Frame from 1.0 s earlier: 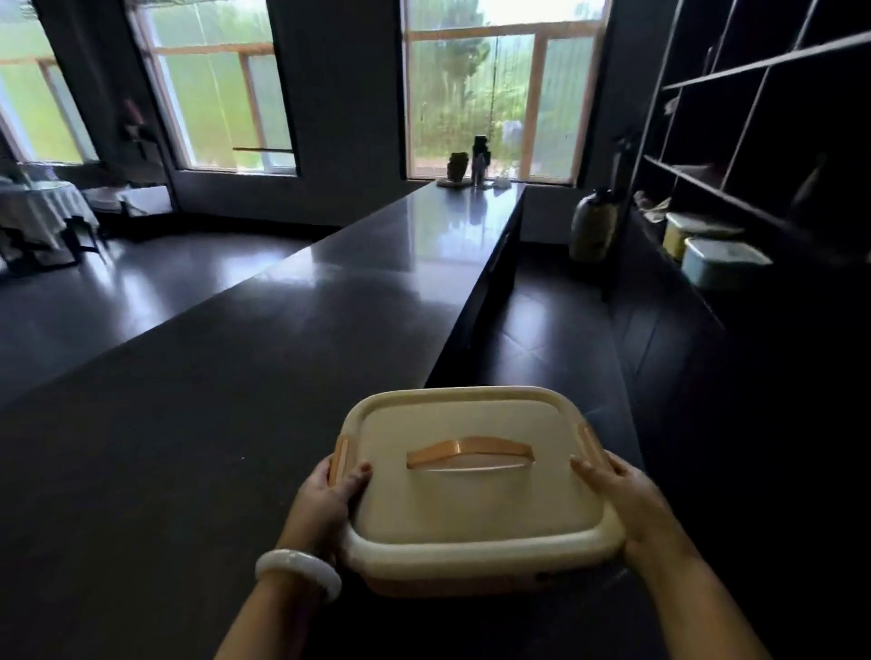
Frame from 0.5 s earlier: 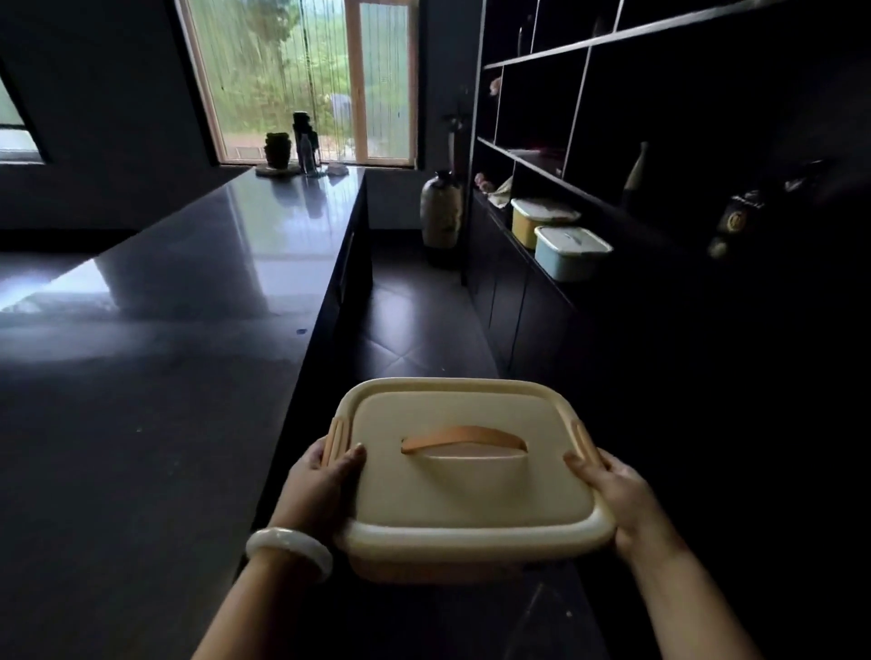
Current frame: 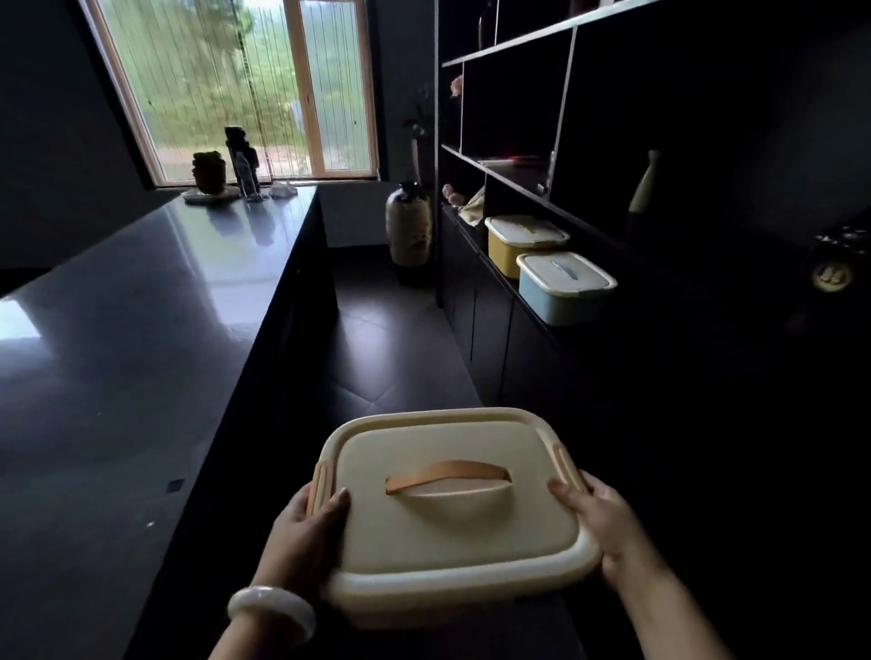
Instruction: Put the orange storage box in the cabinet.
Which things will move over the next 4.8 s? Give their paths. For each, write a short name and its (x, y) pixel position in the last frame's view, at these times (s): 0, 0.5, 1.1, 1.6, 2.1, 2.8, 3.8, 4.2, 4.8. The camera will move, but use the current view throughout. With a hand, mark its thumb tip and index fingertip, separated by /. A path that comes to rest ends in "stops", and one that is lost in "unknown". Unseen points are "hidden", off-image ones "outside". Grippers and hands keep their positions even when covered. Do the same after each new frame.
orange storage box with cream lid: (452, 509) (471, 363) (580, 336) (611, 351) (614, 339) (617, 328) stops
left hand: (351, 494)/(351, 488) (418, 337)/(419, 331) (546, 298)/(548, 296) unknown
right hand: (547, 483)/(546, 470) (536, 379)/(545, 380) (629, 357)/(644, 373) (651, 366)/(681, 400) (657, 364)/(687, 391) (652, 360)/(679, 387) (653, 362)/(685, 387) (652, 358)/(685, 384) (650, 353)/(676, 379)

